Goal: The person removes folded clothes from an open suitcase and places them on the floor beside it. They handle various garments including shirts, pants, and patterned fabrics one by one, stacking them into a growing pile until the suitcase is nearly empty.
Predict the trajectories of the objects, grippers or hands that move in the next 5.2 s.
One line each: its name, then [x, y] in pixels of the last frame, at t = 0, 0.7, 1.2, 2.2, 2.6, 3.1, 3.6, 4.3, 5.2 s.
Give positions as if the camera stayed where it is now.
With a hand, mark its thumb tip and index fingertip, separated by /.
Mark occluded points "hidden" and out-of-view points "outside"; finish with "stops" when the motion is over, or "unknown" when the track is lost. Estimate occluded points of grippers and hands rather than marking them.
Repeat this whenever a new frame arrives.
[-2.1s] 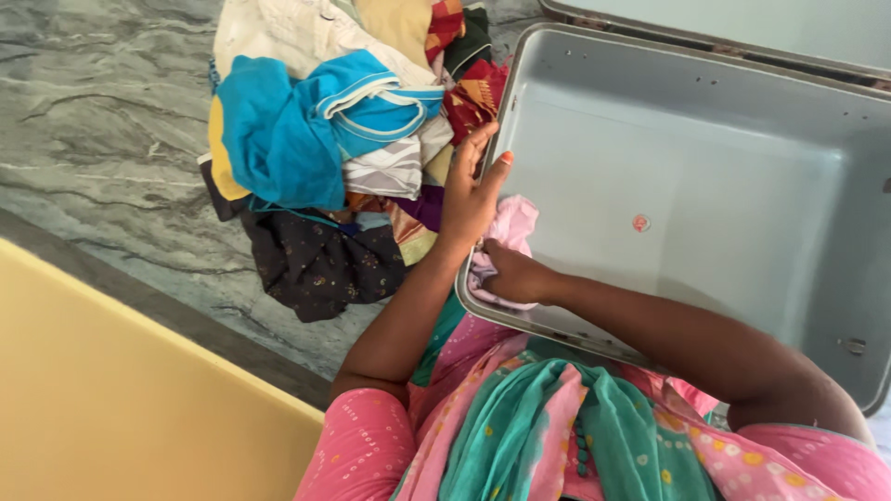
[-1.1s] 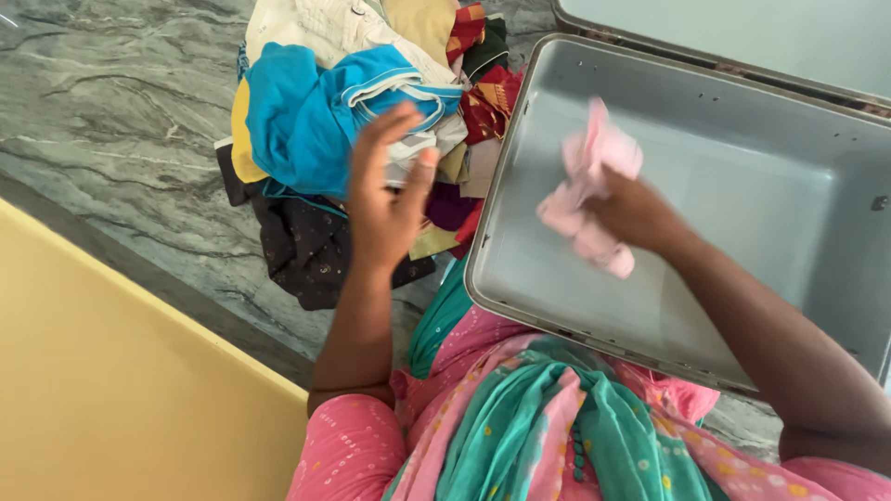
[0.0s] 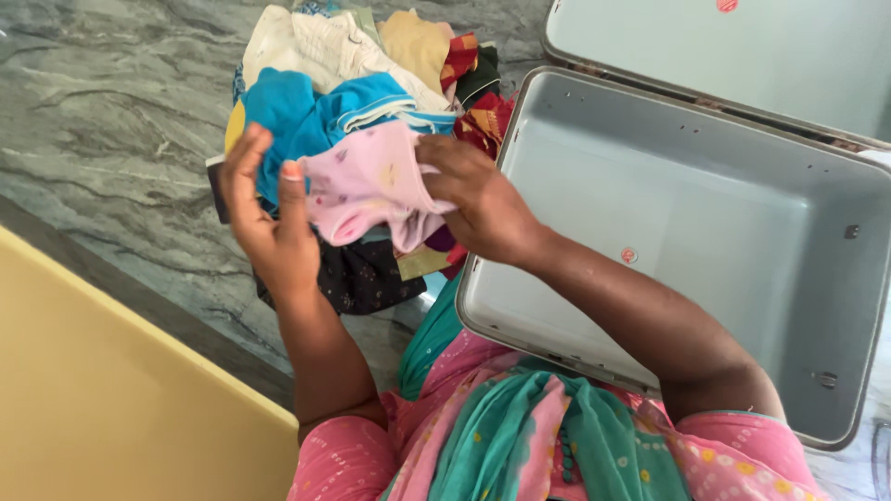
small pink patterned shirt: [369, 184] [656, 187] [672, 215] [664, 231] [711, 230] [726, 215] [839, 210] [654, 247] [643, 260]
left hand: [299, 164]/[273, 136] [596, 181]/[627, 149] [646, 181]/[640, 162] [660, 214]/[671, 196] [655, 220]/[659, 197] [672, 194]/[650, 180] [738, 170]/[777, 143] [665, 164]/[640, 158] [672, 204]/[671, 188]
right hand: [443, 212]/[409, 190] [753, 174]/[740, 150] [748, 176]/[752, 167] [676, 225]/[700, 211] [747, 199]/[759, 188] [831, 181]/[837, 159] outside [739, 183]/[752, 192] [693, 201]/[683, 206]

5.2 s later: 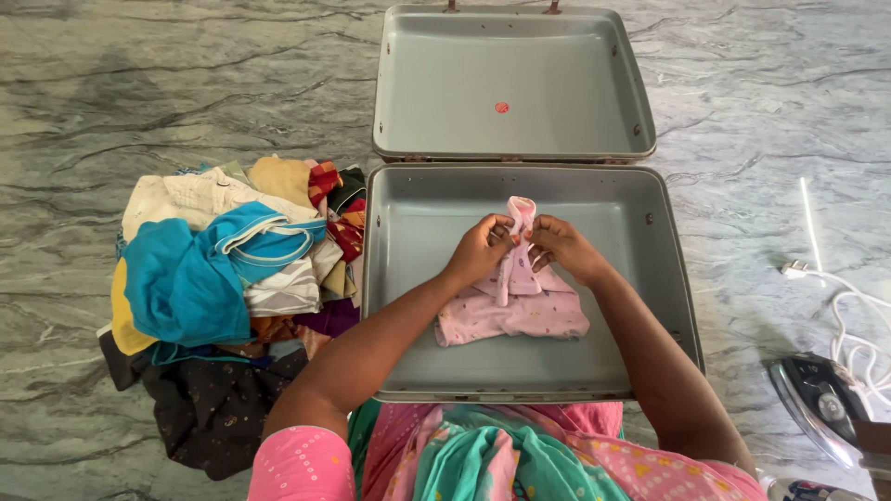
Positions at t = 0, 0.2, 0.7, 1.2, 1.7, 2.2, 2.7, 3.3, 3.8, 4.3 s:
small pink patterned shirt: [512, 289] [513, 288] [512, 290] [514, 289] [515, 293] [530, 272] [519, 252] [588, 229] [574, 226] [544, 278]
left hand: [516, 240]/[513, 228] [517, 241]/[514, 228] [514, 239]/[514, 225] [515, 251]/[514, 224] [516, 251]/[513, 225] [519, 259]/[513, 242] [492, 214]/[495, 200] [520, 208]/[512, 150] [539, 190]/[555, 168] [478, 314]/[494, 313]
right hand: [527, 233]/[524, 239] [526, 236]/[523, 241] [525, 236]/[519, 242] [528, 245]/[525, 238] [528, 243]/[519, 219] [560, 215]/[558, 203] [575, 207]/[587, 198] [669, 239]/[705, 241] [654, 209]/[666, 206] [549, 353]/[550, 339]

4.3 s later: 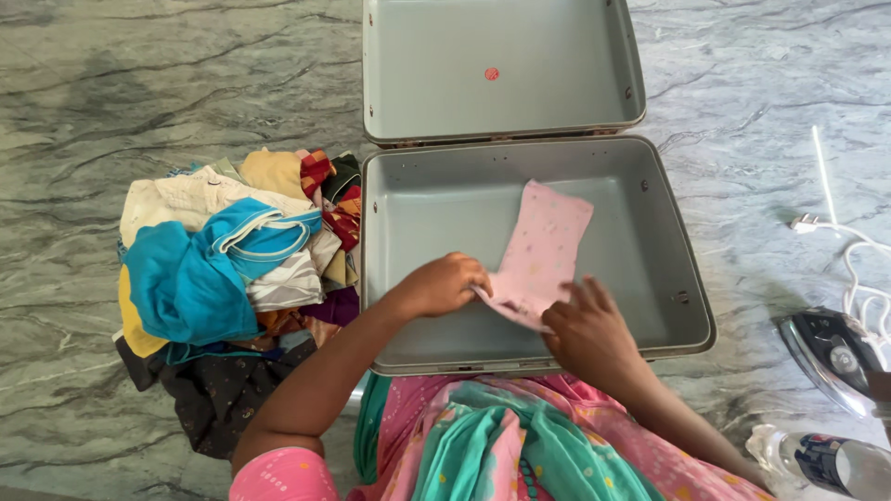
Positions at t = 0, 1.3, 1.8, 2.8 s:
small pink patterned shirt: [540, 255] [542, 244] [545, 236] [542, 247]
left hand: [475, 295]/[491, 293] [534, 241]/[518, 187] [514, 243]/[510, 219] [520, 258]/[523, 225]
right hand: [548, 331]/[549, 317] [579, 206]/[582, 188] [509, 289]/[532, 246] [552, 225]/[561, 208]

